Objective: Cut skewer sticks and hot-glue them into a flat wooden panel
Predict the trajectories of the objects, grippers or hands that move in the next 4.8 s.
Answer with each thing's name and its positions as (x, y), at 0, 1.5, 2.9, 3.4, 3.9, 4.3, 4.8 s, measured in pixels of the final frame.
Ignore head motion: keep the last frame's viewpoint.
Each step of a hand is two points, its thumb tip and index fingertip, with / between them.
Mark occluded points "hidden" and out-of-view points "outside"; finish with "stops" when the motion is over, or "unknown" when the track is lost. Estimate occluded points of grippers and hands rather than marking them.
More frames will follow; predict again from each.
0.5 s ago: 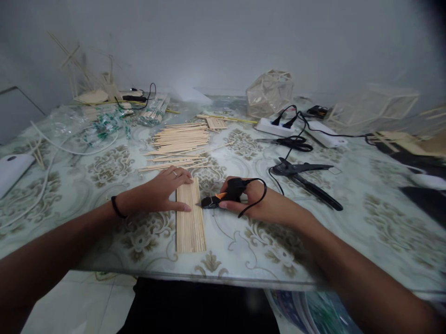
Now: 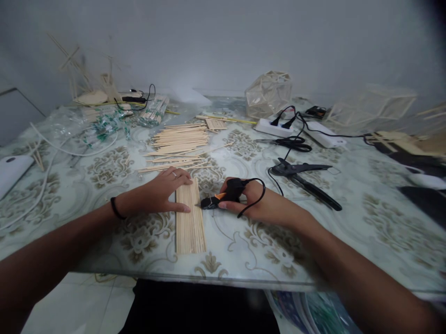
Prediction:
black and orange hot glue gun: (226, 194) (226, 209) (225, 203) (224, 194) stops
right hand: (216, 206)/(221, 203) (221, 224)/(223, 218) (219, 216)/(218, 211) (217, 201)/(220, 198) (219, 199)/(217, 197) (220, 198)/(215, 194) (220, 200)/(213, 195)

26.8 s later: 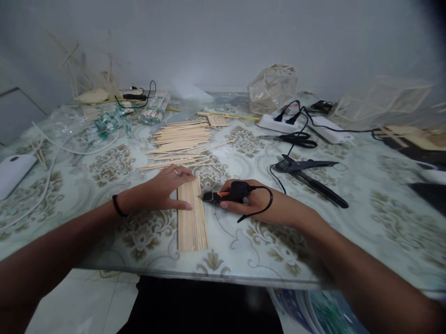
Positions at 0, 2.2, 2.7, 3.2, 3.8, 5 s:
black and orange hot glue gun: (228, 194) hidden (233, 208) (233, 213) (232, 218) (228, 201)

